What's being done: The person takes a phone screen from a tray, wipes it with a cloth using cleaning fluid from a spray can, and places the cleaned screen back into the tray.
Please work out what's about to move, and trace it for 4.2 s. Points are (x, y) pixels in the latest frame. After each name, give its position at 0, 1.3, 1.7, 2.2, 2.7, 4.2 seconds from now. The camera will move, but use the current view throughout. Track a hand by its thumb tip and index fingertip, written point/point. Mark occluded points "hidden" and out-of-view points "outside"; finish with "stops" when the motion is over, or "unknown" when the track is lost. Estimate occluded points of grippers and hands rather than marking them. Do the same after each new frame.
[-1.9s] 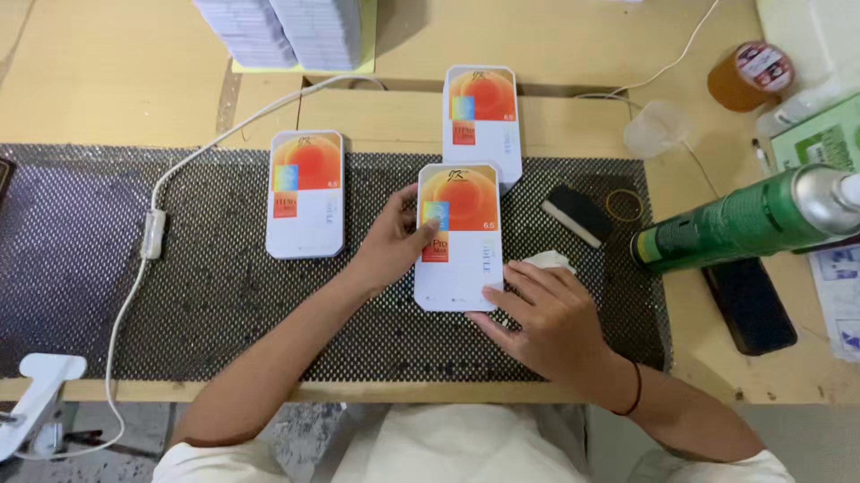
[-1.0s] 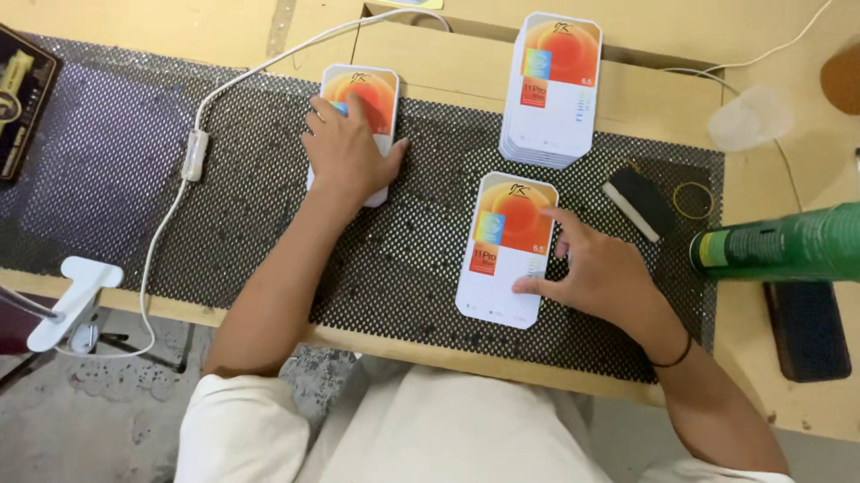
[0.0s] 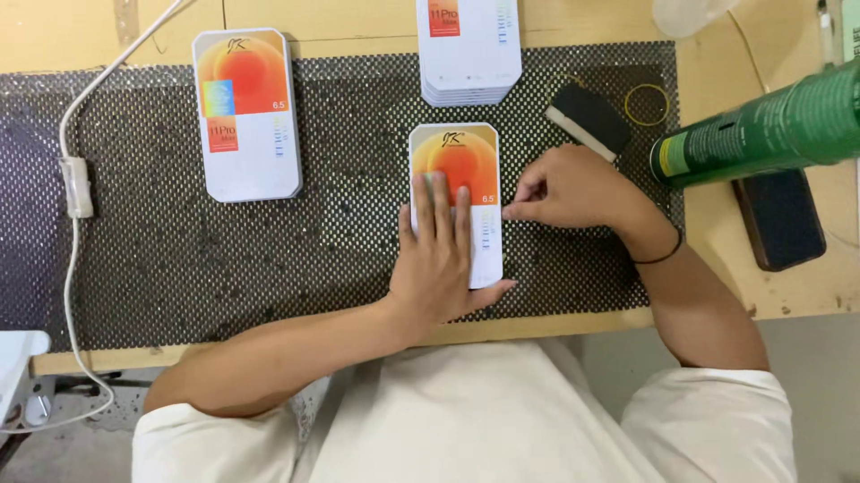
white and orange box lid: (456, 204) (320, 156) (245, 110) (250, 112) (241, 116) (241, 116)
left hand: (515, 281)/(463, 186) (286, 138)/(275, 113) (185, 96)/(175, 84) (190, 109)/(174, 87) (444, 212)/(427, 167) (455, 213)/(448, 151)
right hand: (503, 218)/(519, 219) (498, 167)/(514, 183) (498, 166)/(516, 184) (497, 167)/(512, 182) (484, 157)/(482, 131) (493, 169)/(487, 125)

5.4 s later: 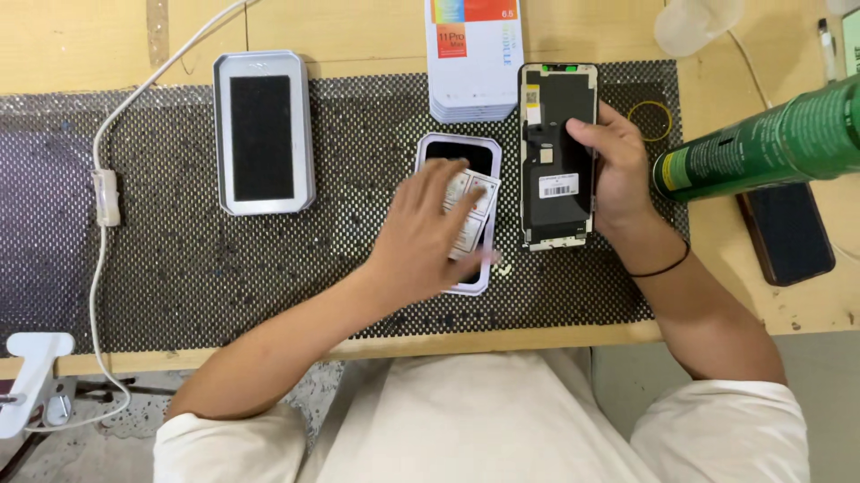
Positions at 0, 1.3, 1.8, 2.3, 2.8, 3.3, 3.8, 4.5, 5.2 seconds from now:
white tray with black lining: (453, 213) (371, 130) stops
black phone screen: (558, 157) (509, 188) (511, 214) (507, 216) (514, 210) (520, 212) (520, 212) (522, 210) (506, 224)
white printed paper card: (466, 212) (369, 127) stops
left hand: (504, 257)/(484, 190) (464, 203)/(427, 118) (469, 210)/(462, 195) (455, 208)/(465, 201) (462, 207)/(470, 204) (466, 213)/(482, 209) (464, 207)/(477, 206) (465, 215)/(477, 206) (469, 218)/(466, 215)
right hand: (568, 122)/(560, 107) (517, 167)/(520, 145) (521, 202)/(528, 168) (518, 203)/(515, 173) (514, 199)/(518, 166) (490, 199)/(523, 154) (497, 197)/(521, 158) (499, 198)/(530, 151) (502, 223)/(518, 168)

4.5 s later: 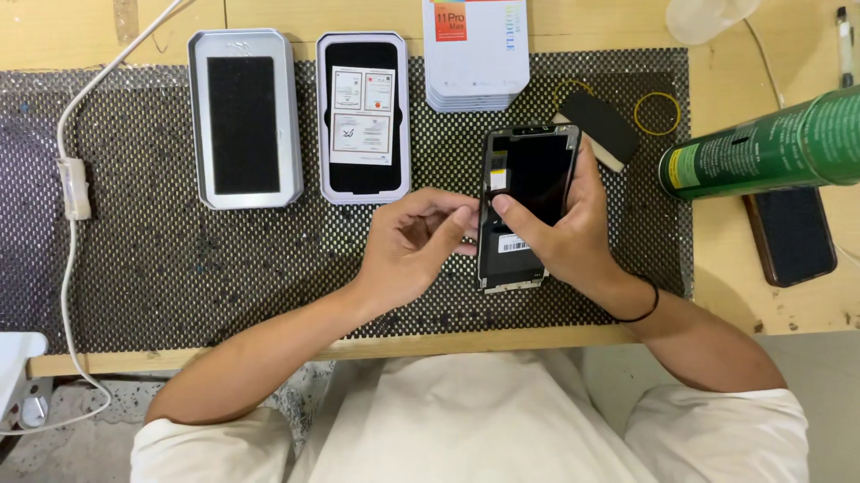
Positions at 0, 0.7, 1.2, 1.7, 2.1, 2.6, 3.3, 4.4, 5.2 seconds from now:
black phone screen: (525, 208) (508, 221) (509, 223) (504, 222) (510, 218) (508, 218) (521, 212) (508, 229) (504, 226)
left hand: (466, 216)/(479, 205) (470, 218)/(467, 215) (470, 219)/(466, 215) (470, 223)/(458, 217) (478, 225)/(471, 214) (475, 222)/(474, 215) stops
right hand: (503, 198)/(538, 147) (505, 224)/(524, 165) (501, 221)/(525, 164) (505, 212)/(521, 168) (492, 225)/(513, 164) (485, 222)/(514, 166) (499, 205)/(531, 152) (510, 222)/(523, 166) (502, 222)/(517, 171)

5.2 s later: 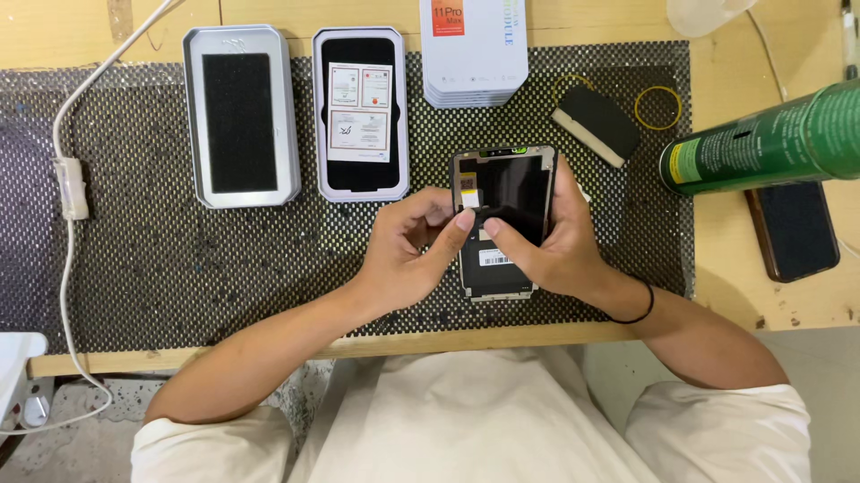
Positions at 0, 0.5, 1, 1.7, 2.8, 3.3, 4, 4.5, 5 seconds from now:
black phone screen: (501, 223) (500, 220) (496, 217) (476, 239) (473, 241) (473, 242) (469, 237) stops
small white cloth: hidden hidden (570, 205) (570, 205) outside outside (482, 215) (463, 221) (466, 190)
left hand: (465, 214)/(477, 210) (464, 210)/(480, 203) (465, 206)/(478, 196) (456, 218)/(451, 234) (463, 213)/(424, 219) (461, 212)/(423, 219) (457, 265)/(450, 169) (445, 296)/(446, 160) (444, 290)/(442, 155)
right hand: (500, 219)/(515, 167) (486, 210)/(503, 170) (485, 206)/(502, 160) (525, 175)/(527, 158) outside outside (488, 210)/(492, 208) (466, 215)/(470, 210) (450, 182)/(459, 175)

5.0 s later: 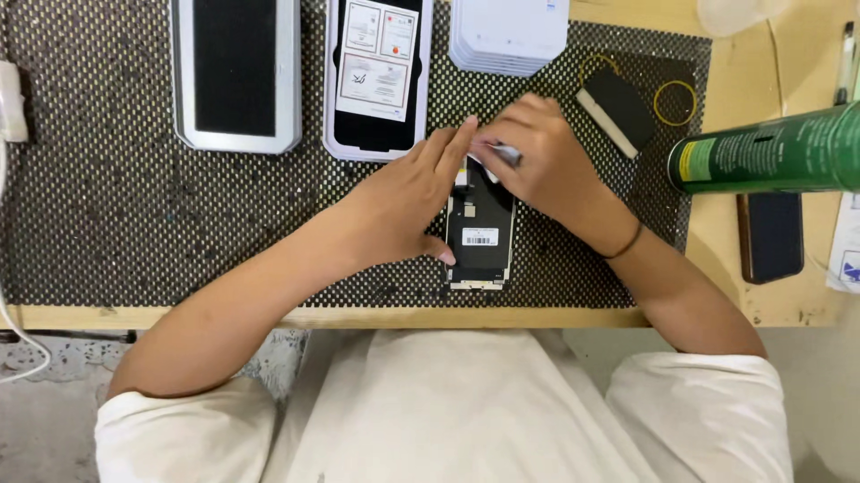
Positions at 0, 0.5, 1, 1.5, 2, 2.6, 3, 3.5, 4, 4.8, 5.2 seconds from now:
black phone screen: (481, 215) (481, 217) (481, 214) (482, 213) (482, 214) (481, 214) (483, 211) (483, 212) (483, 213) (483, 215) (501, 225)
small white cloth: (499, 160) (495, 196) (503, 220) (511, 223) (495, 217) (466, 241) (475, 247) (531, 258) (540, 256) (633, 166) (633, 166)
left hand: (450, 264)/(471, 119) (451, 266)/(472, 121) (449, 267)/(473, 122) (450, 267)/(475, 123) (450, 269)/(475, 126) (433, 270)/(476, 129) (433, 269)/(478, 128) (438, 269)/(479, 128) (437, 270)/(479, 130) (445, 175)/(442, 171) (474, 206)/(472, 181)
right hand: (472, 151)/(482, 144) (487, 187)/(491, 178) (490, 215)/(486, 208) (494, 222)/(490, 218) (496, 225)/(487, 222) (467, 253)/(470, 253) (479, 262)/(475, 260) (503, 255)/(507, 257) (510, 238)/(510, 237) (515, 170)/(522, 149) (546, 177)/(554, 163)

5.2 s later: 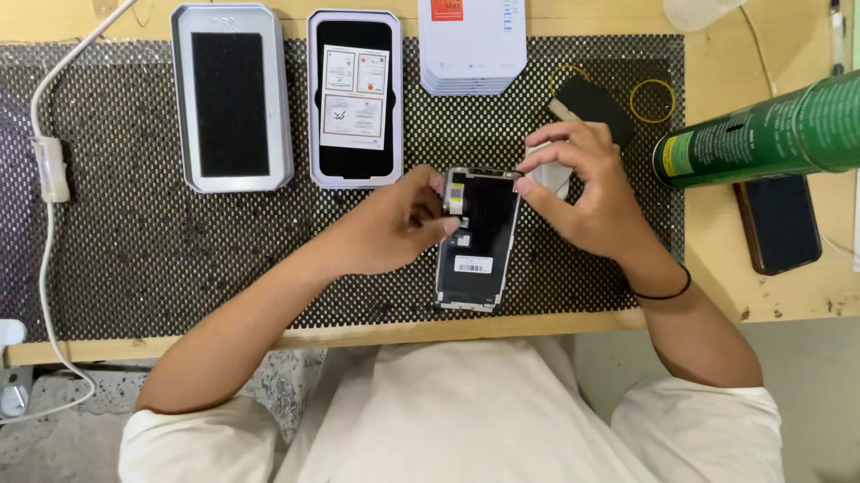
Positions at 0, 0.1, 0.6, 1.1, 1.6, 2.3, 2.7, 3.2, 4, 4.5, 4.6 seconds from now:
white tray with black lining: (356, 99) (356, 99) (356, 99) (356, 99) (356, 99) (400, 156) (461, 215) stops
black phone screen: (478, 239) (480, 239) (486, 240) (508, 273) (533, 264) (609, 237) (567, 218) (475, 214) (468, 216) (459, 214) (459, 214)
white printed paper card: (355, 97) (355, 97) (355, 97) (355, 97) (355, 97) (401, 153) (466, 213) (446, 231) (446, 231) hidden hidden
left hand: (450, 223)/(448, 199) (452, 230)/(451, 201) (455, 223)/(457, 198) (479, 245)/(490, 213) (484, 244)/(489, 216) (431, 234)/(434, 231) (476, 284)/(480, 284) (428, 179)/(438, 192) (444, 207)/(439, 198) (405, 196)/(412, 177) (405, 209)/(411, 175)
right hand: (517, 189)/(523, 175) (520, 187)/(525, 176) (537, 176)/(527, 167) (576, 273)/(487, 159) (597, 275)/(499, 174) (690, 226)/(571, 105) (624, 189)/(543, 116) (469, 181)/(467, 125) (452, 174)/(475, 113) (525, 153)/(517, 142) (521, 162)/(517, 144)

